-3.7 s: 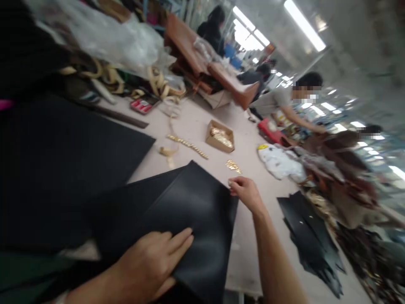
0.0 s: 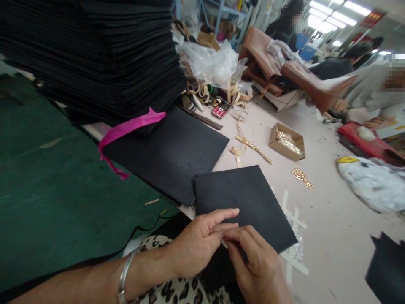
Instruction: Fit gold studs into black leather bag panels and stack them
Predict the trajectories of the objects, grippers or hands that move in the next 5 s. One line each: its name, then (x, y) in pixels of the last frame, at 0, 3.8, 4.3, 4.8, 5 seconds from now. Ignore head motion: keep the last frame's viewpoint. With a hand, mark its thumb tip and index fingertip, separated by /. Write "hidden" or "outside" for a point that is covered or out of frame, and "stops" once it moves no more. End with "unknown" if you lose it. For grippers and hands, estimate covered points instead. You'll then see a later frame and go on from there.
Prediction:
black leather panel: (240, 207) (248, 213) (251, 214) (254, 217) (253, 217)
gold stud: (223, 240) (295, 183) (299, 196) (290, 208) (289, 206)
left hand: (233, 234)/(240, 212) (233, 238)/(253, 230) (239, 260)/(255, 228) (241, 256)/(256, 229) (241, 257)/(255, 228)
right hand: (232, 244)/(223, 240) (301, 186)/(297, 189) (302, 198)/(297, 197) (300, 213)/(292, 207) (295, 211)/(286, 206)

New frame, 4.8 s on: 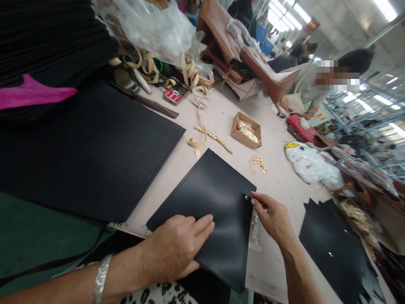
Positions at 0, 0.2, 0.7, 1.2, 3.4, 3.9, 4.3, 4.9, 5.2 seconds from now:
black leather panel: (212, 215) (211, 216) (218, 215) (223, 217) (316, 215) stops
gold stud: (247, 198) (247, 196) (248, 202) (218, 224) (328, 229) stops
gold stud post: hidden hidden hidden hidden hidden (188, 237) (187, 234) (190, 229) (186, 223)
left hand: (198, 261)/(214, 228) (199, 262)/(214, 227) (203, 264)/(212, 228) (204, 259)/(208, 233) (204, 215)/(225, 209) (196, 243)/(205, 205) (192, 231)/(198, 209) (193, 234)/(197, 213) (191, 230)/(195, 214)
right hand: (255, 201)/(250, 196) (251, 200)/(245, 196) (246, 203)/(244, 204) (215, 223)/(212, 225) (316, 261)/(311, 246) (197, 252)/(189, 233) (191, 242)/(183, 232) (196, 238)/(189, 228) (194, 240)/(188, 227)

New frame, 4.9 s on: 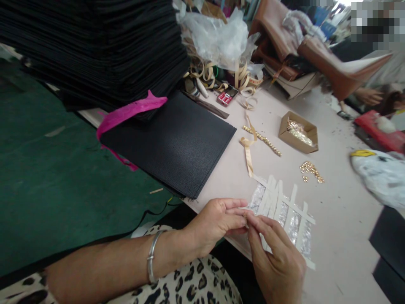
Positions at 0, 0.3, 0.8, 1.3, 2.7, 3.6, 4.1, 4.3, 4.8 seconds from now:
black leather panel: (177, 142) (177, 142) (177, 142) (177, 142) (192, 196) (246, 220) (291, 238) (302, 234) (264, 214)
gold stud post: (246, 217) (243, 210) hidden hidden (201, 200) (200, 197) hidden hidden hidden
left hand: (250, 222)/(249, 205) (251, 217)/(249, 205) (232, 219)/(238, 204) (190, 207)/(200, 202) (178, 223)/(185, 203) unknown

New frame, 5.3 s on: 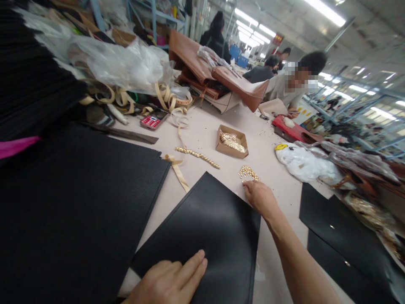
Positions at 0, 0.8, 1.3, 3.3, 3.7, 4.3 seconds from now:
black leather panel: (202, 245) (214, 253) (218, 247) (315, 237) (340, 220) (340, 220)
gold stud: (244, 182) (243, 196) (223, 250) (319, 241) hidden hidden
left hand: (193, 301)/(213, 266) outside/(206, 271) outside/(204, 278) (216, 290)/(234, 291) (145, 246)/(191, 241) outside
right hand: (247, 188)/(244, 187) (234, 205)/(234, 208) (208, 260)/(206, 263) outside/(370, 297) unknown

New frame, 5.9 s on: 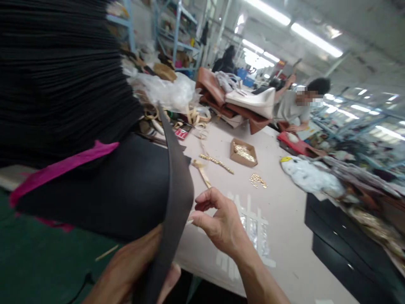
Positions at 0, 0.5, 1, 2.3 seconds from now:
gold stud: hidden hidden (257, 185) (227, 231)
right hand: (187, 214)/(195, 206) (247, 220)/(243, 214) (259, 187)/(258, 190) (229, 232)/(227, 237)

